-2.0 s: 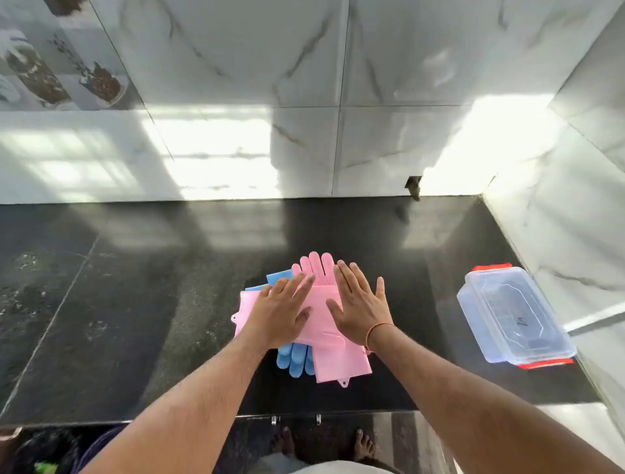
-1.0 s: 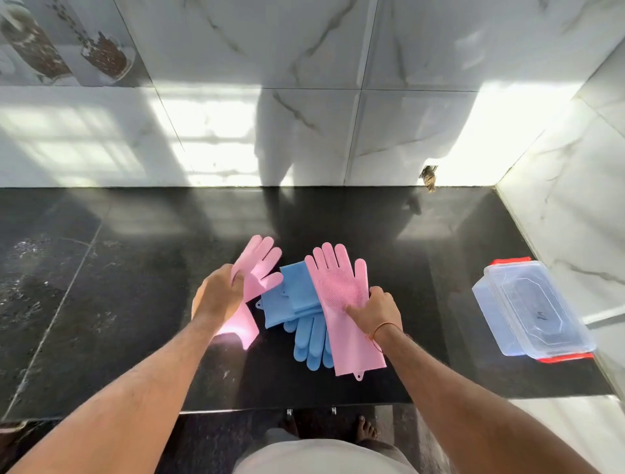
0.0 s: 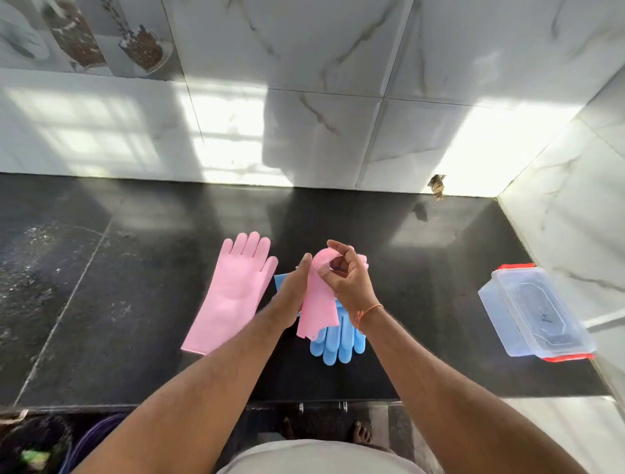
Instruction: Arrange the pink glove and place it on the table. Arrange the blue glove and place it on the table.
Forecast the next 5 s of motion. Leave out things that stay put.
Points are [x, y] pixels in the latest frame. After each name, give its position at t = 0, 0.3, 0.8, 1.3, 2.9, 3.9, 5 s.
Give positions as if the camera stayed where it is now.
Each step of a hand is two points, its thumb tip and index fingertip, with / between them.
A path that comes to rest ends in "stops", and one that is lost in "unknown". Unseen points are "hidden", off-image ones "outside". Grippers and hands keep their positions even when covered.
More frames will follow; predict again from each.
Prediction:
pink silicone glove: [320, 291] [251, 281] [206, 283] [202, 299] stops
blue silicone glove: [336, 330] [336, 330] [319, 312] [336, 311] [382, 281] [342, 316] [337, 317]
left hand: [276, 250]/[283, 262] [246, 248]/[256, 252] [218, 281]/[195, 284] [319, 301]/[322, 270] [326, 284]/[331, 277] [341, 320]/[335, 300] [356, 320]/[340, 284]
right hand: [323, 266]/[327, 245] [279, 272]/[277, 251] [331, 293]/[325, 280] [353, 283]/[343, 281] [422, 271]/[411, 255] [331, 258]/[322, 254] [384, 261]/[392, 258]

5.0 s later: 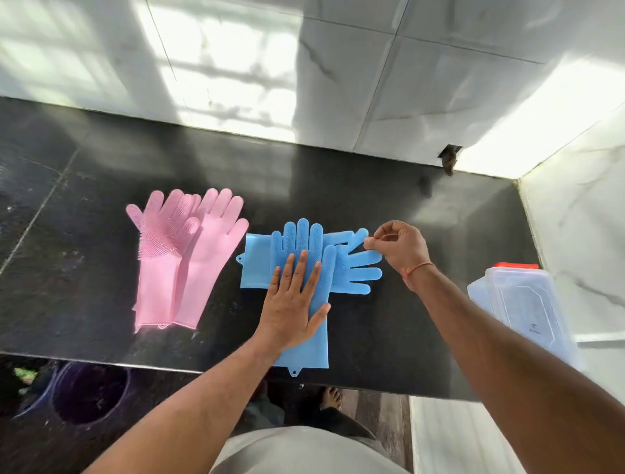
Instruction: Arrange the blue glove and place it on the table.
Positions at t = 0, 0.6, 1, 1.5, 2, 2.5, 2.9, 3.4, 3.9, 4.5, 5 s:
blue silicone glove: [327, 262] [327, 262] [337, 259] [377, 232] [413, 286] [385, 312] [379, 307] [378, 305] [381, 309] [378, 310] [332, 289]
left hand: [325, 302]/[314, 261] [325, 301]/[314, 262] [328, 303]/[313, 262] [321, 297]/[309, 261] [321, 296]/[312, 261] [320, 305]/[310, 269] [320, 305]/[311, 270] [322, 302]/[312, 269] [404, 284]/[402, 264] [401, 270]/[396, 256] [315, 237]/[322, 237]
right hand: [365, 242]/[376, 241] [333, 277]/[342, 277] [358, 259]/[363, 260] [419, 226]/[431, 219] [446, 248]/[439, 219] [405, 272]/[415, 256] [403, 269]/[403, 254] [396, 281]/[410, 263] [408, 357]/[420, 346] [391, 366]/[394, 365] [338, 359]/[335, 347]

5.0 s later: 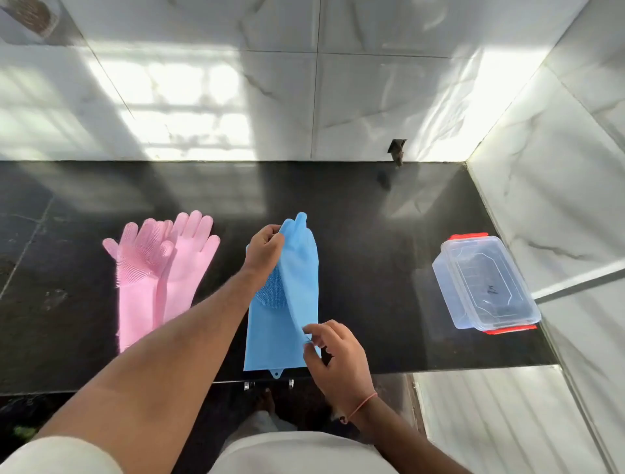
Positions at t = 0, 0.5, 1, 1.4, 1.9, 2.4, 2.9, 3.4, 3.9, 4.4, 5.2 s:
blue silicone glove: [266, 318] hidden hidden hidden hidden hidden hidden hidden hidden [276, 314] [276, 292]
blue silicone glove: [298, 283] [271, 296] [269, 297] [269, 301] [269, 302] [271, 306] [273, 307] [275, 309] [281, 319] [278, 312] [277, 290]
left hand: [278, 239]/[286, 239] [242, 257]/[247, 254] [246, 255]/[242, 246] [239, 271]/[230, 266] [246, 354]/[239, 371] [242, 355]/[232, 374] [240, 395]/[232, 394] [249, 377]/[252, 370] [258, 380]/[264, 374] [254, 312]/[249, 302] [256, 298]/[246, 278]
right hand: [309, 345]/[304, 334] [269, 356]/[256, 348] [260, 370]/[247, 360] [287, 349]/[287, 334] [301, 347]/[306, 340] [298, 364]/[300, 362] [303, 364]/[313, 338] [311, 364]/[302, 355] [318, 385]/[310, 372] [297, 307]/[297, 300] [294, 281]/[294, 276]

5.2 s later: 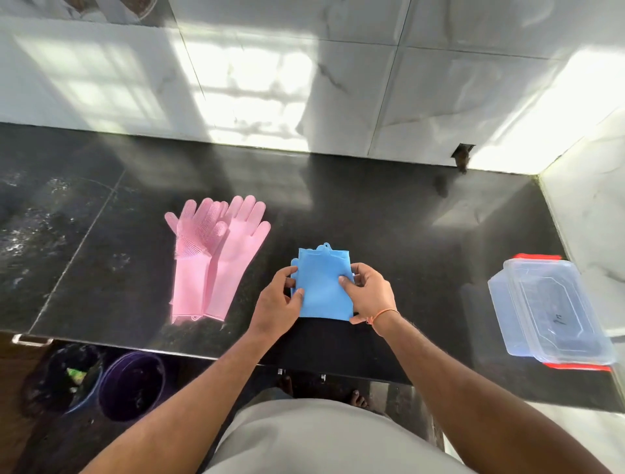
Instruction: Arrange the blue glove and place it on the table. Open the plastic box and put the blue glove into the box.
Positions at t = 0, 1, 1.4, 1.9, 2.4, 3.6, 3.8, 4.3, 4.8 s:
clear plastic box with red latches: [547, 312] [547, 312] [547, 312] [547, 312] [547, 312] [438, 270] [416, 267] [426, 269] [445, 277]
clear plastic lid: [559, 310] [559, 310] [559, 310] [559, 310] [559, 310] [433, 263] [409, 259] [414, 260] [429, 270]
left hand: [302, 289]/[294, 268] [316, 289]/[315, 258] [321, 289]/[323, 259] [323, 287]/[327, 254] [441, 274]/[468, 250] [393, 236]/[381, 254] [366, 236]/[358, 259] [365, 235]/[363, 258] [371, 249]/[375, 264]
right hand: [342, 278]/[343, 273] [324, 290]/[328, 260] [331, 293]/[337, 263] [334, 290]/[342, 259] [462, 303]/[495, 283] [478, 278]/[497, 256] [458, 267]/[467, 256] [471, 267]/[456, 280] [490, 284]/[473, 292]

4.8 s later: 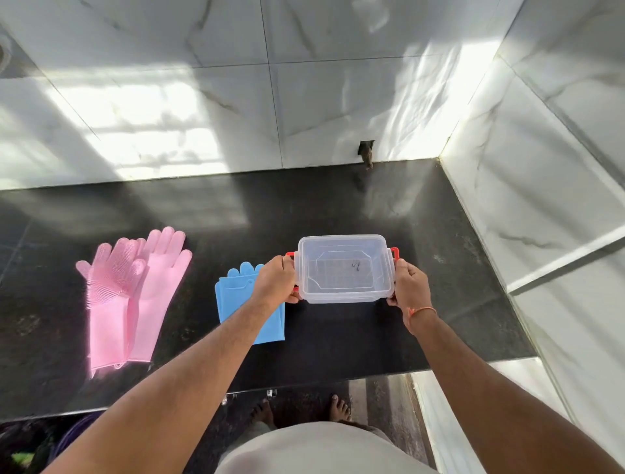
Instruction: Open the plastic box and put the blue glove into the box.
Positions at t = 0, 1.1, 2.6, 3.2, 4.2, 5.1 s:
clear plastic box with red latches: [345, 270] [342, 266] [338, 247] [338, 247] [338, 247] [337, 237]
clear plastic lid: [345, 265] [342, 262] [360, 237] [398, 243] [459, 296] [460, 298]
left hand: [286, 256]/[295, 269] [297, 260]/[298, 269] [324, 241]/[323, 247] [361, 223]/[362, 204] [428, 253]/[432, 250] [322, 215]/[316, 193]
right hand: [400, 266]/[386, 276] [379, 265]/[386, 269] [402, 244]/[400, 252] [442, 279]/[441, 280] [475, 338]/[463, 357] [361, 262]/[362, 264]

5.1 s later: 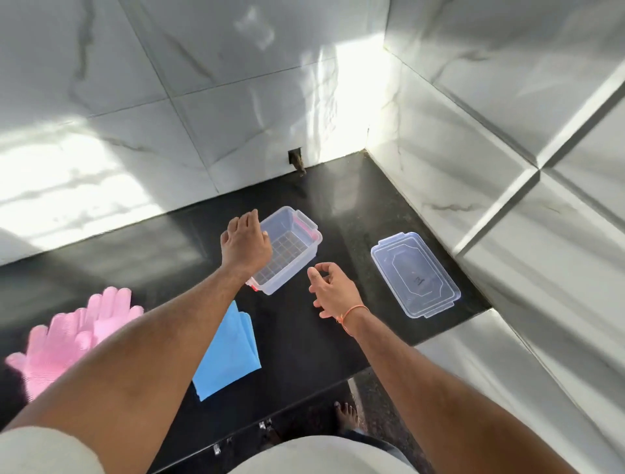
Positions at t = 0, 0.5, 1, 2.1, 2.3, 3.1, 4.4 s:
blue silicone glove: [227, 352] [227, 352] [227, 352] [214, 345] [213, 353] [264, 284] [327, 289]
blue silicone glove: [225, 352] [225, 352] [225, 352] [208, 346] [209, 354] [263, 283] [327, 287]
clear plastic box with red latches: [280, 250] [282, 258] [327, 287] [338, 291] stops
left hand: [262, 232]/[251, 212] [252, 264]/[254, 251] [316, 301]/[296, 274] [198, 354]/[177, 350] [204, 352]/[201, 349] [254, 280]/[249, 271] [322, 270]/[332, 257]
right hand: [310, 267]/[313, 268] [307, 257]/[304, 251] [359, 277]/[359, 263] [225, 337]/[245, 327] [219, 353]/[227, 345] [286, 270]/[291, 259] [331, 290]/[333, 272]

